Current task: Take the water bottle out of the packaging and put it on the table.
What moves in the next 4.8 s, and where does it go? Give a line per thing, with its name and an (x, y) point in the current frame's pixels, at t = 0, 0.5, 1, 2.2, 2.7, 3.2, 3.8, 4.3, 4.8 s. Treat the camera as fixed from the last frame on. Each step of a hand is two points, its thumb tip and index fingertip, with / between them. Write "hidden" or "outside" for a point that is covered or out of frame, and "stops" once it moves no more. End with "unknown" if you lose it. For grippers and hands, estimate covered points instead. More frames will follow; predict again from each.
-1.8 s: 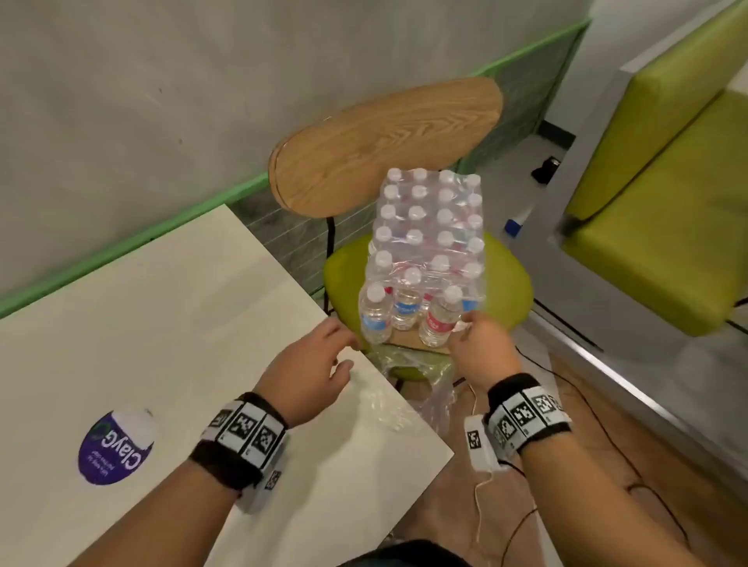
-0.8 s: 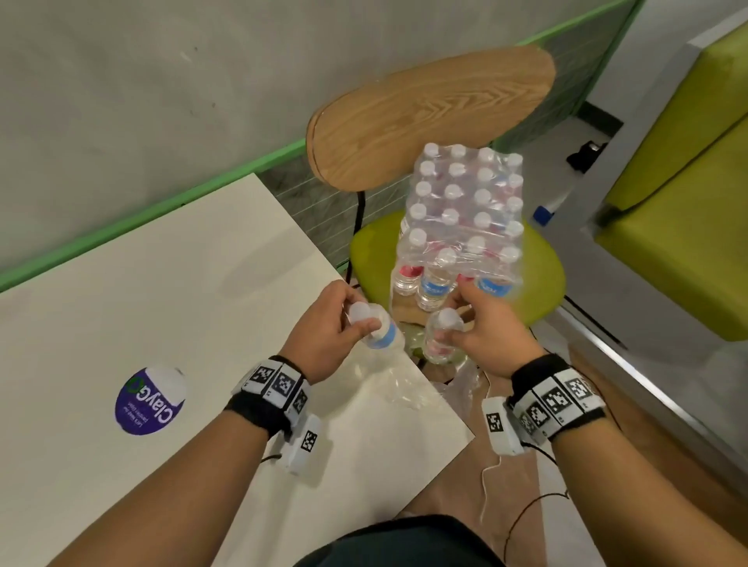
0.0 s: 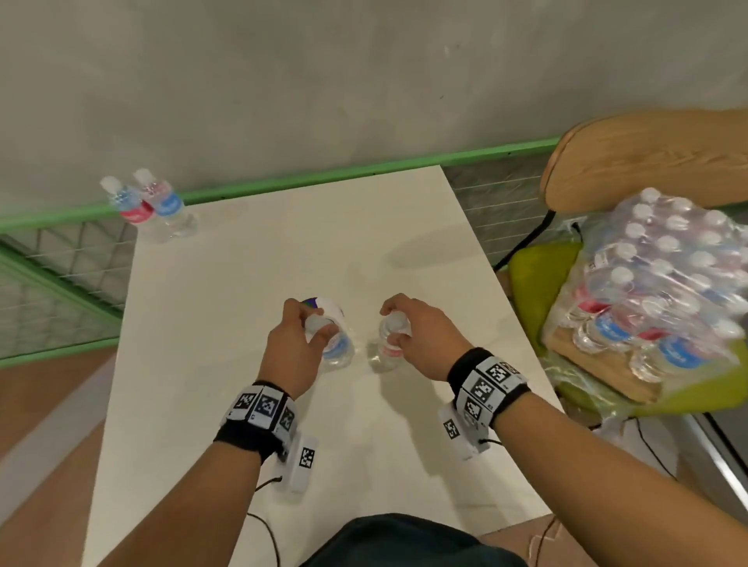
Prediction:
small water bottle: (331, 341) (314, 319) (307, 316) stops
small water bottle: (389, 340) (351, 309) stops
small water bottle: (612, 325) (612, 325) (612, 325) (601, 327) (556, 360) (379, 361) (295, 362) (280, 338) (296, 336)
small water bottle: hidden hidden hidden (662, 330) (645, 343) (607, 366) (404, 378) (338, 340) (337, 336)
left hand: (331, 324)/(313, 318) (308, 315)/(297, 295) (311, 308)/(306, 272) (652, 328)/(636, 311) (600, 350)/(608, 330) (406, 354)/(404, 331) (302, 353)/(293, 338) (277, 349)/(270, 317) (318, 321)/(318, 305)
right hand: (397, 339)/(386, 318) (350, 305)/(342, 288) (392, 318)/(391, 307) (659, 328)/(675, 357) (652, 361)/(660, 338) (627, 363)/(641, 345) (412, 381)/(413, 355) (344, 342)/(337, 318) (434, 354)/(431, 350)

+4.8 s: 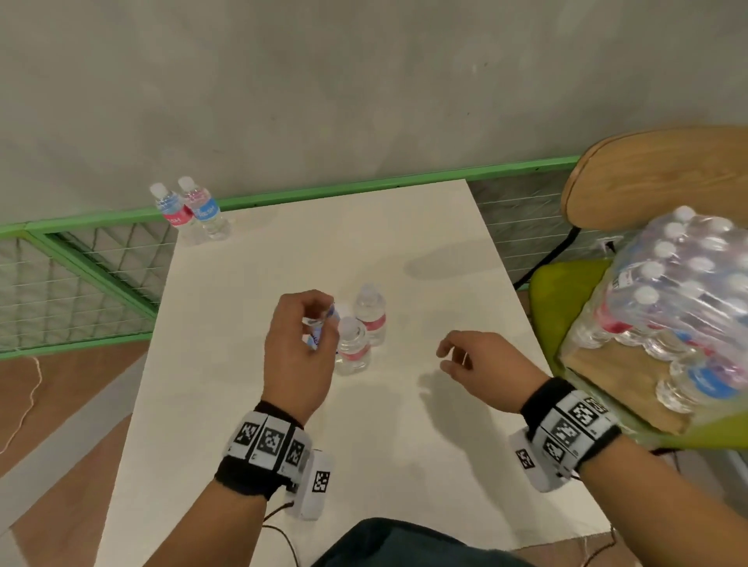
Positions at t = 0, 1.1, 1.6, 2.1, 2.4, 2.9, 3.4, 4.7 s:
small water bottle: (313, 336) hidden hidden (298, 342) stops
small water bottle: (598, 325) (613, 310) (641, 362) (527, 359) (429, 321) (421, 291) (410, 249) (409, 240)
small water bottle: (698, 385) (747, 361) (709, 372) (641, 389) (533, 359) (450, 289) (434, 247) (438, 238)
left hand: (330, 319)/(331, 303) (653, 338)/(645, 343) (670, 380)/(669, 362) (557, 347)/(560, 333) (454, 311)/(444, 295) (423, 283)/(421, 266) (410, 239)/(401, 227) (652, 368)/(650, 348)
right hand: (444, 362)/(441, 357) (699, 361)/(690, 377) (679, 378)/(681, 375) (640, 402)/(628, 366) (533, 375)/(529, 338) (454, 298)/(448, 269) (435, 250)/(436, 224) (678, 370)/(686, 393)

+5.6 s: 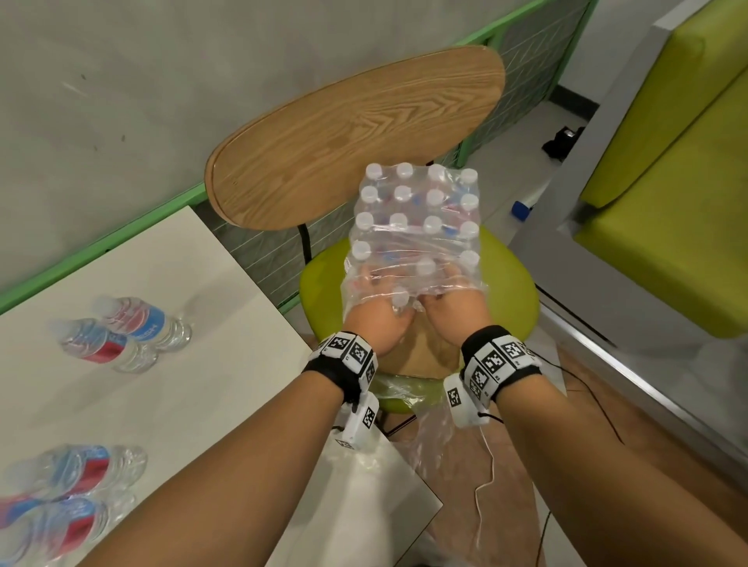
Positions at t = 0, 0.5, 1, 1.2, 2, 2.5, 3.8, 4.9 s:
small water bottle: (400, 299) (385, 312) (322, 387) (235, 398) outside outside outside outside
small water bottle: (428, 281) (421, 317) (394, 349) (365, 396) (79, 397) (49, 402) (58, 389) (58, 389)
small water bottle: (469, 271) (469, 271) (469, 271) (469, 271) (469, 271) (469, 271) (469, 271) (450, 276)
left hand: (410, 301)/(402, 311) (397, 317)/(397, 323) (326, 375)/(326, 353) (235, 381)/(232, 364) outside outside (358, 410)/(359, 386) (375, 288)/(372, 289)
right hand: (424, 287)/(425, 263) (414, 334)/(410, 317) (399, 342)/(397, 317) (355, 377)/(348, 357) (65, 389)/(56, 381) outside/(1, 377) (377, 382)/(383, 362) (447, 311)/(444, 315)

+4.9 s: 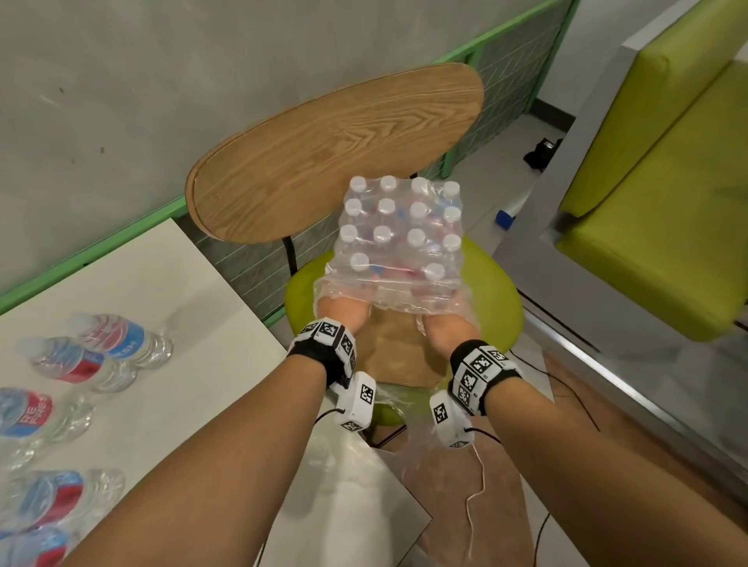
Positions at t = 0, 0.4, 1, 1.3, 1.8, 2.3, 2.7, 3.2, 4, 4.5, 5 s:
small water bottle: (35, 549) (35, 549) (35, 549) (35, 549) (35, 549) (35, 549) (21, 555) (2, 563) (25, 547) stops
small water bottle: (358, 278) (376, 307) (225, 473) outside outside outside outside outside stops
small water bottle: (435, 286) (403, 336) (325, 440) outside outside outside outside outside stops
small water bottle: hidden hidden hidden hidden hidden hidden hidden hidden (375, 252) (379, 249) (382, 269)
small water bottle: hidden hidden hidden hidden hidden hidden hidden hidden (407, 257) (415, 251) (412, 302)
left hand: (360, 299)/(358, 300) (392, 322)/(382, 309) (242, 499)/(251, 443) outside outside outside outside outside (337, 419)/(343, 397) (391, 308)/(377, 291) (381, 302)/(370, 307)
right hand: (432, 321)/(430, 325) (403, 349)/(408, 360) (356, 439)/(334, 417) (193, 556)/(162, 508) outside outside outside outside (386, 355)/(403, 335) (405, 285)/(397, 289) (410, 324)/(413, 327)

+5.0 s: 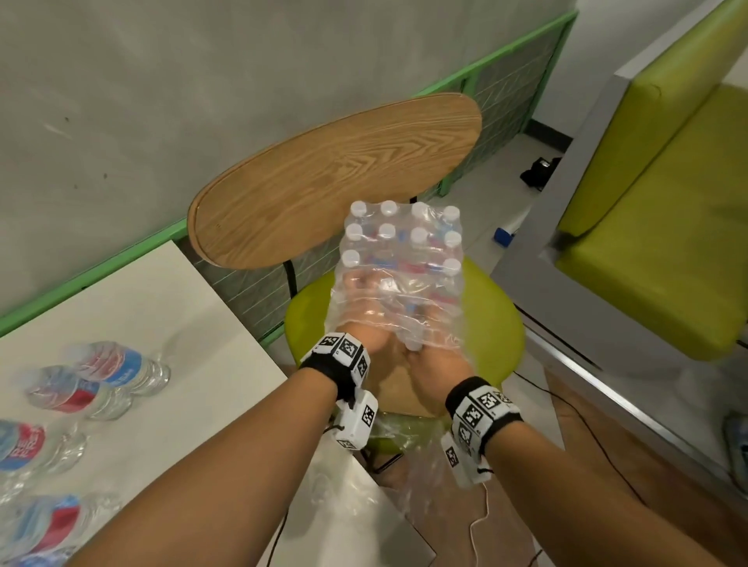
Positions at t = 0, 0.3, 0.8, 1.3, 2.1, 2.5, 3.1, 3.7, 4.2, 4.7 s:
small water bottle: (383, 295) (379, 350) (292, 447) outside (61, 557) (53, 533) stops
small water bottle: (414, 327) (416, 347) (375, 451) (163, 533) (59, 456) (52, 443) (71, 434) stops
small water bottle: (351, 271) (351, 271) (351, 271) (351, 271) (351, 271) (351, 271) (351, 271) (351, 271) (354, 272) (380, 281)
small water bottle: (450, 282) (450, 282) (450, 282) (450, 282) (450, 282) (450, 282) (450, 282) (450, 282) (439, 277) (413, 327)
left hand: (382, 328)/(371, 332) (383, 360)/(381, 365) (292, 482)/(297, 450) outside/(63, 556) outside/(20, 533) outside/(1, 518) (167, 488)/(172, 466) (399, 347)/(385, 344) (370, 295)/(365, 305) (368, 314)/(371, 324)
right hand: (411, 350)/(414, 353) (426, 376)/(418, 374) (367, 422)/(384, 401) (161, 517)/(175, 487) (47, 458)/(55, 428) (33, 441)/(42, 408) (269, 437)/(266, 442) (429, 330)/(426, 330) (426, 292)/(424, 296) (402, 348)/(413, 351)

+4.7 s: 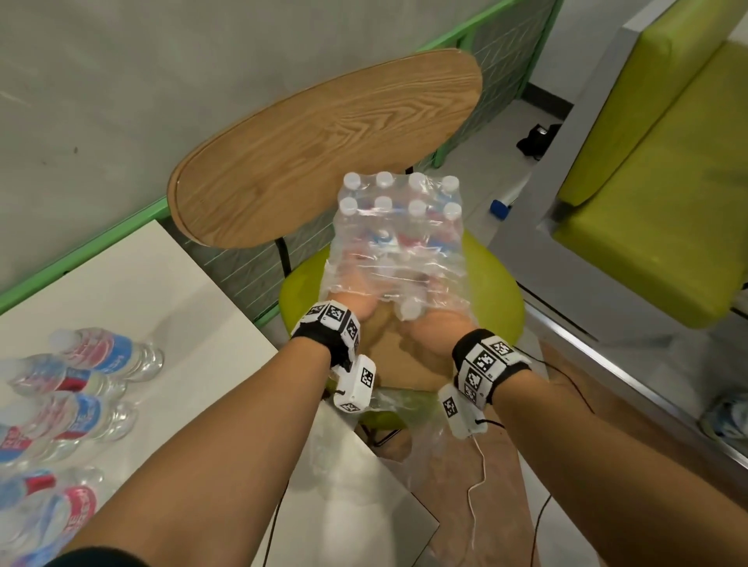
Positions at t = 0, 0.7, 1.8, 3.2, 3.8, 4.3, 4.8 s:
small water bottle: (376, 257) (274, 437) (27, 425) (83, 445) stops
small water bottle: (413, 304) (362, 419) (117, 403) (116, 388) stops
small water bottle: (382, 217) (382, 217) (382, 217) (382, 217) (383, 218) (383, 265) (366, 369)
small water bottle: (416, 222) (416, 222) (416, 222) (416, 222) (416, 220) (409, 267) (408, 325)
left hand: (365, 292)/(368, 301) (283, 464)/(289, 413) (61, 462)/(44, 430) (386, 380)/(387, 342) (398, 260)/(403, 267) (379, 275)/(380, 289) (370, 396)/(385, 355)
right hand: (401, 326)/(413, 328) (355, 426)/(365, 379) (109, 422)/(120, 379) (388, 335)/(402, 336) (398, 245)/(393, 247) (405, 277)/(404, 284) (395, 339)/(413, 317)

